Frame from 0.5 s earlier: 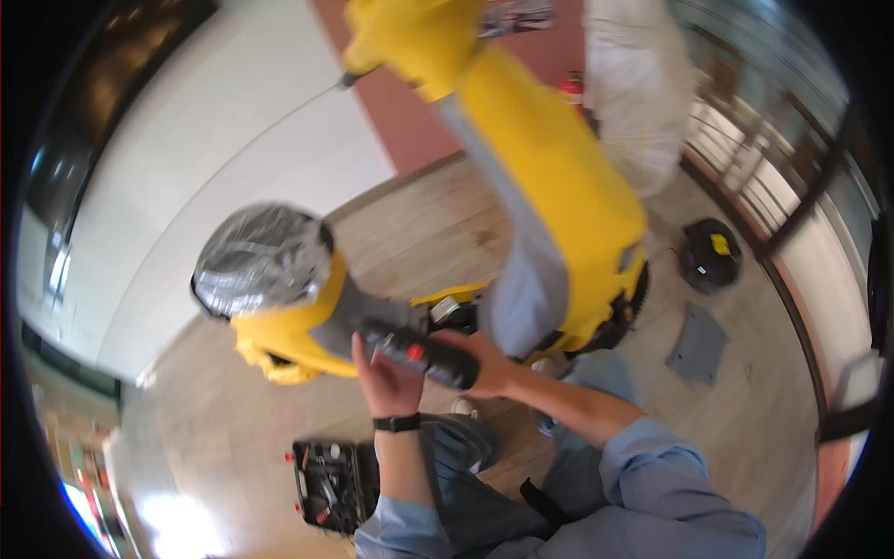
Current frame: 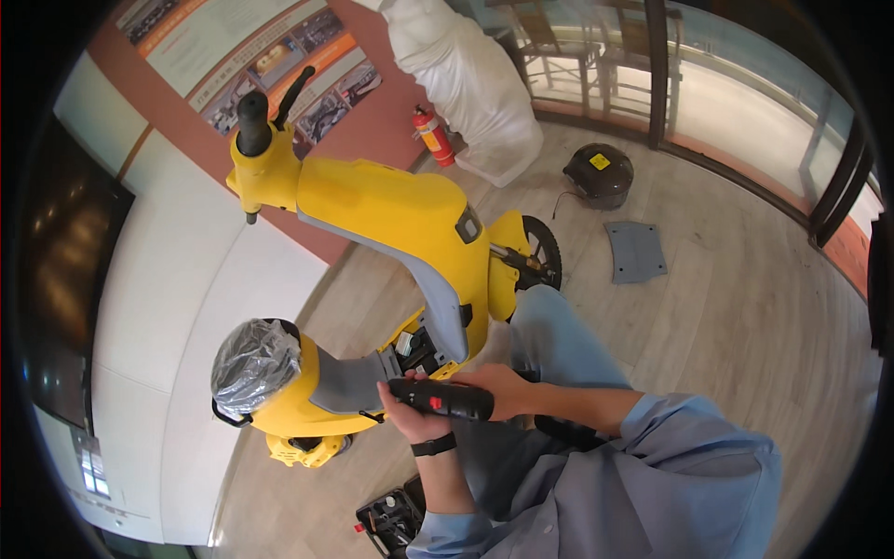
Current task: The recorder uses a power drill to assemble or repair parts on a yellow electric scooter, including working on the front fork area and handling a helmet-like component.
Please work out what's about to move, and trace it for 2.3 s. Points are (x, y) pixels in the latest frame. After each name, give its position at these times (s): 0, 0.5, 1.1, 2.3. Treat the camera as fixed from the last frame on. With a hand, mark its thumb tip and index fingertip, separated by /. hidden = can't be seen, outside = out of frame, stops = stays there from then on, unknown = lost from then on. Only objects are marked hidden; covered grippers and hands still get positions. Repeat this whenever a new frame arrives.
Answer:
black cordless power drill: (444, 400) (473, 361) (537, 187) (542, 276)
left hand: (376, 384)/(405, 377) (405, 331)/(434, 331) (520, 211)/(512, 192) (518, 272)/(532, 274)
right hand: (464, 408)/(455, 391) (489, 379)/(481, 354) (542, 208)/(536, 215) (549, 289)/(550, 297)

